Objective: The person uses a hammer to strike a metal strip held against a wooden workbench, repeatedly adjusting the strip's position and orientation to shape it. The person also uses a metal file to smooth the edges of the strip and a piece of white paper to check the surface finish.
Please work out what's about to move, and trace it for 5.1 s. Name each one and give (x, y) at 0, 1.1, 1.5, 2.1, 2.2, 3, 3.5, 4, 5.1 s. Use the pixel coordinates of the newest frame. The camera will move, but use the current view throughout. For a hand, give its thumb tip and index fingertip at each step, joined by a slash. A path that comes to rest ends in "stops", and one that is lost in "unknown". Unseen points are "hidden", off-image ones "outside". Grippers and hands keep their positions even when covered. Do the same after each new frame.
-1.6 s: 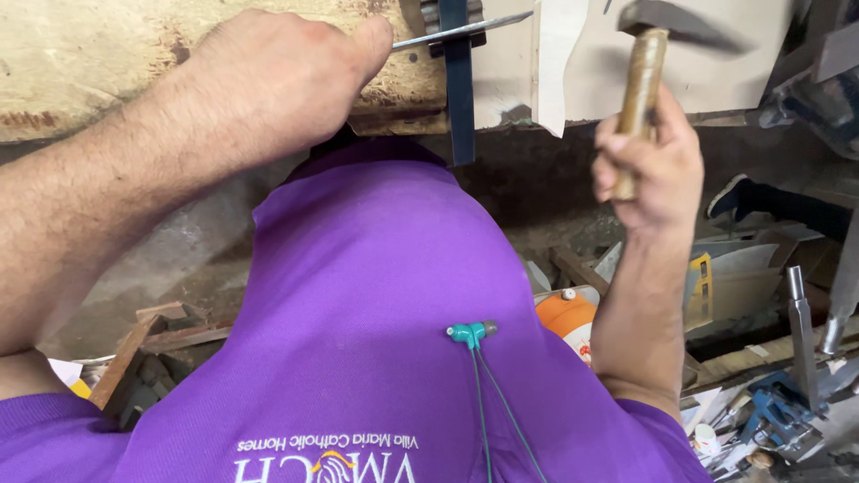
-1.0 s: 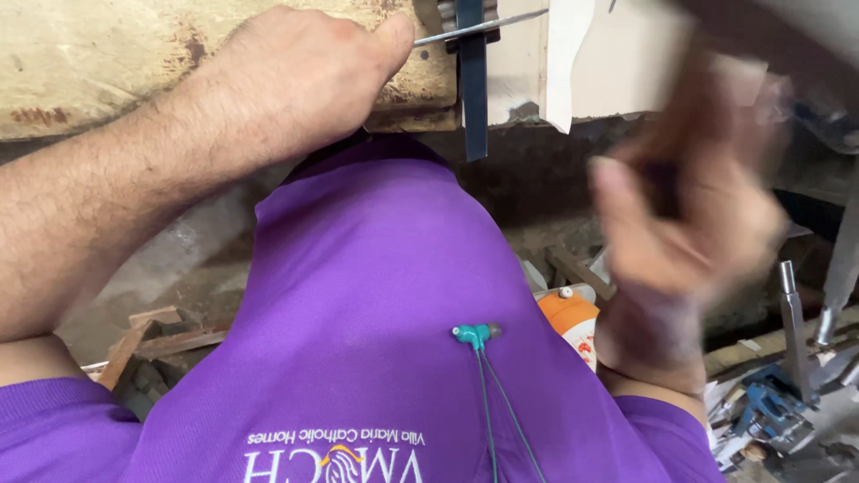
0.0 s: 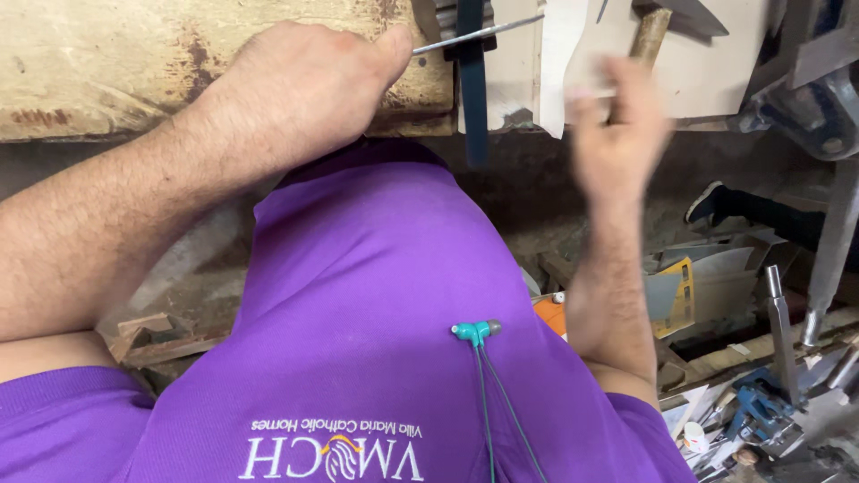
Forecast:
narrow bent dark metal strip: (472, 74) (362, 32) (407, 52) (426, 74) (429, 74) (439, 70) (442, 77) (444, 78) (521, 52)
wide flat steel bar: (450, 42) (236, 41) stops
curved white template piece: (562, 34) (562, 34) (568, 51) (473, 38) (477, 35) (479, 45) (483, 48) (486, 49) (565, 52)
left hand: (363, 75)/(378, 51) outside outside/(412, 15) (431, 2)/(468, 18) (431, 7)/(470, 19) (445, 10)/(465, 10) (448, 14)/(457, 22) (451, 20)/(450, 27) (538, 74)/(542, 35)
right hand: (568, 103)/(589, 64) (539, 67)/(571, 43) (549, 110)/(546, 84) (415, 147)/(489, 40) (408, 157)/(487, 35) (428, 150)/(482, 71) (434, 156)/(482, 83) (434, 157)/(484, 87) (484, 148)/(527, 115)

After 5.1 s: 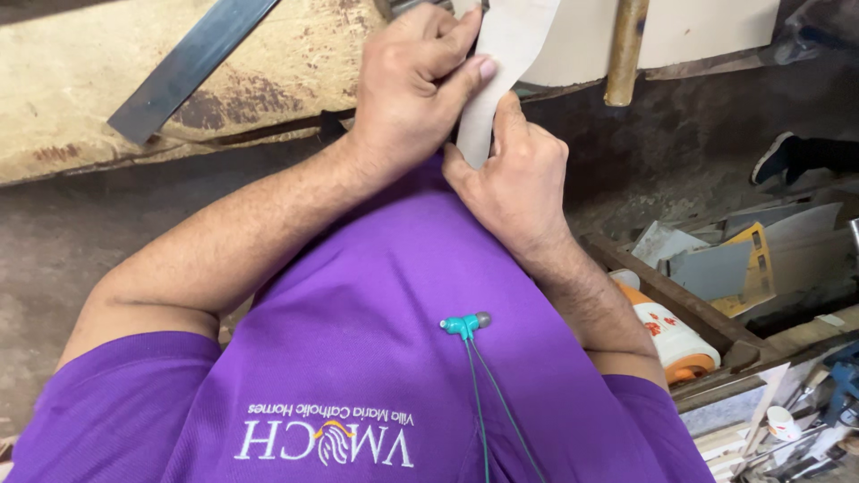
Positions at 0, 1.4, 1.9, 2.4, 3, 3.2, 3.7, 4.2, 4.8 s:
wooden-handled hammer: (628, 30) outside outside stops
narrow bent dark metal strip: (475, 40) hidden hidden hidden hidden hidden hidden hidden outside
curved white template piece: (513, 34) outside outside outside outside outside outside outside outside
left hand: (490, 60)/(487, 20) (494, 40)/outside (496, 31)/outside (493, 34)/outside (495, 22)/outside (492, 22)/outside (488, 32)/outside (496, 46)/outside (489, 4)/outside
right hand: (449, 143)/(487, 104) (636, 2)/outside unknown

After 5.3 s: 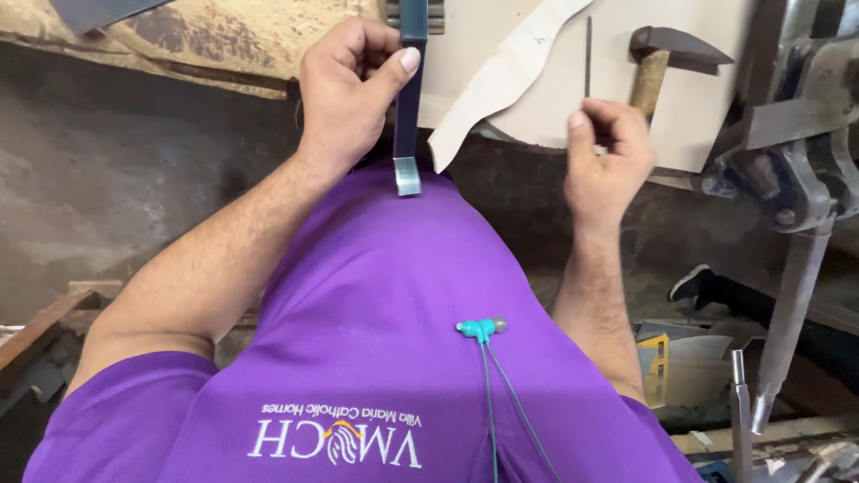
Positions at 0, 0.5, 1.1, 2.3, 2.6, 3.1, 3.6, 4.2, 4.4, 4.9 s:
wooden-handled hammer: (650, 83) (650, 83) (640, 94) (469, 124) (481, 142) (472, 123) (484, 131) (493, 126) (505, 157) (469, 124)
narrow bent dark metal strip: (409, 81) (420, 89) (430, 98) (441, 107) stops
left hand: (413, 58)/(403, 55) (419, 59)/(384, 51) (433, 73)/(394, 57) (443, 64)/(417, 62) (445, 66)/(419, 67) (448, 66)/(420, 78) (446, 65)/(419, 79) (445, 63)/(414, 77) (444, 62)/(419, 70) (442, 63)/(415, 81)
right hand: (571, 117)/(579, 106) (419, 102)/(422, 80) (627, 116)/(658, 109) (471, 205)/(520, 152) (473, 209)/(528, 163) (476, 205)/(527, 155) (478, 210)/(534, 161) (482, 209)/(539, 161) (481, 212)/(551, 168) (470, 208)/(518, 155)

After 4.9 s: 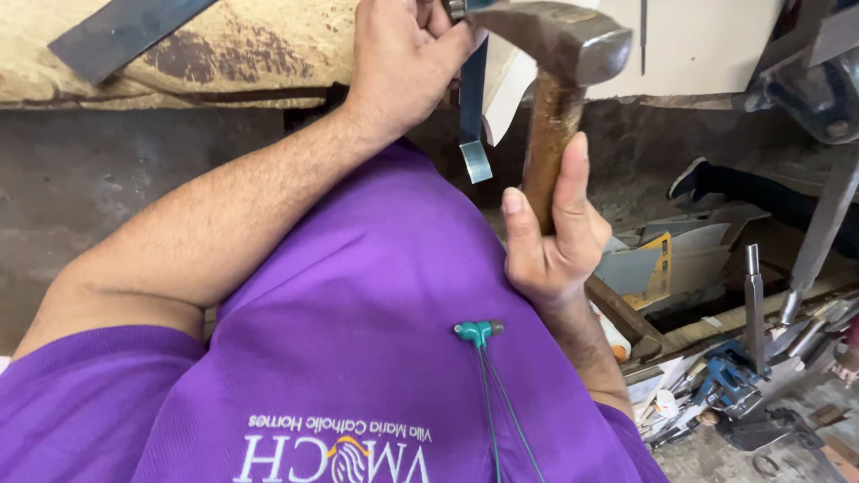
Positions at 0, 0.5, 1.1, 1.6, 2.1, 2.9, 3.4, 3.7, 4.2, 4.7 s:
wooden-handled hammer: (553, 121) (572, 153) (633, 91) (687, 29) (688, 44) stops
narrow bent dark metal strip: (472, 78) (476, 80) (471, 73) (457, 78) (462, 70) (467, 76) (418, 69) (446, 64) (462, 60) (463, 60)
curved white template piece: (517, 74) (517, 74) (517, 74) (517, 74) (517, 74) (517, 74) (577, 35) (590, 43) (544, 46) (529, 47)
left hand: (473, 21)/(444, 45) (476, 24)/(447, 40) (468, 19)/(439, 0) (458, 36)/outside (464, 42)/(456, 5) (483, 46)/(471, 3) outside/(465, 0) outside outside outside
right hand: (519, 195)/(587, 141) (522, 200)/(598, 153) (572, 174)/(652, 126) (650, 76)/(722, 33) (465, 95)/(475, 49) (457, 87)/(465, 71) (525, 66)/(567, 37) (527, 79)/outside (435, 151)/(596, 10) (448, 136)/(595, 28)

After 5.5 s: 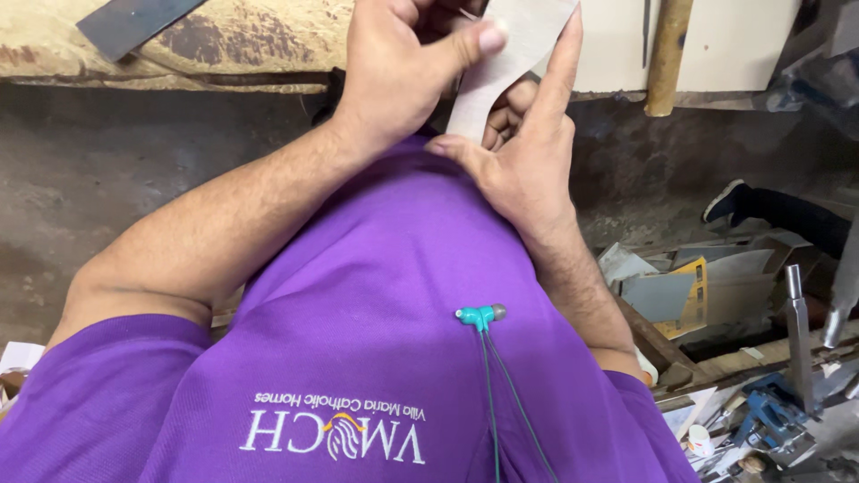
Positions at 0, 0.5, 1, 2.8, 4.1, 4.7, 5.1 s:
wooden-handled hammer: (670, 38) (670, 38) (670, 38) (670, 38) (708, 43) (602, 50) (545, 56)
narrow bent dark metal strip: (453, 61) (449, 61) (475, 51) (472, 64) (469, 73) stops
wide flat steel bar: (150, 13) (150, 13) (167, 3) hidden hidden hidden (403, 12)
curved white template piece: (517, 34) outside (556, 20) stops
left hand: (490, 21)/(487, 10) (474, 19)/(461, 13) (204, 13)/outside unknown
right hand: (437, 134)/(581, 34) (482, 83)/(534, 14) (473, 63)/(467, 63) (465, 73)/(464, 77) (653, 100)/(702, 25) (594, 136)/(665, 64) (557, 143)/(600, 69)

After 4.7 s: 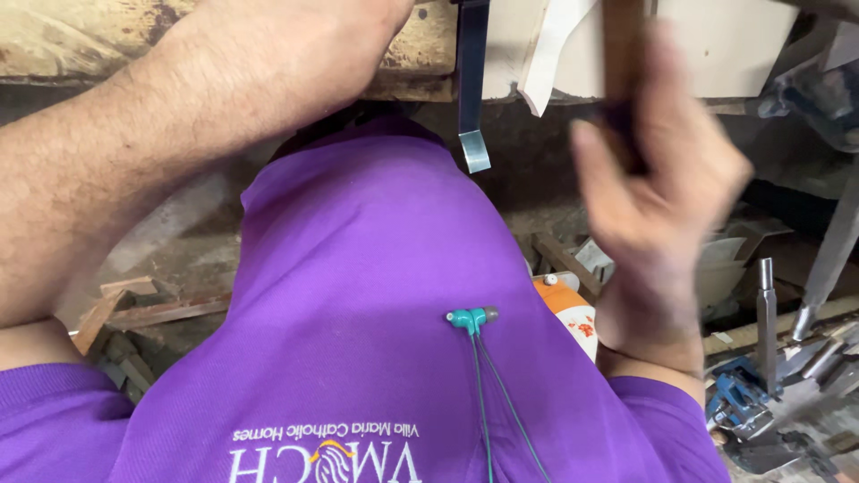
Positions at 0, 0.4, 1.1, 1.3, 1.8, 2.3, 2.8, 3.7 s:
wooden-handled hammer: (623, 47) (560, 51) (703, 17) stops
narrow bent dark metal strip: (471, 60) (471, 60) (471, 60) (476, 73) (484, 62) (394, 21) (441, 38) (437, 37)
wide flat steel bar: hidden outside (426, 5) (438, 5) outside (223, 7) stops
curved white template piece: (564, 16) (564, 16) (564, 16) (564, 16) (564, 16) (581, 2) outside (485, 4)
right hand: (605, 134)/(685, 63) (564, 140)/(616, 66) (588, 52)/(611, 18) (478, 82)/(480, 73) (485, 66)/(476, 67) (534, 59)/(589, 18) (452, 109)/(567, 0) (429, 133)/(548, 10)

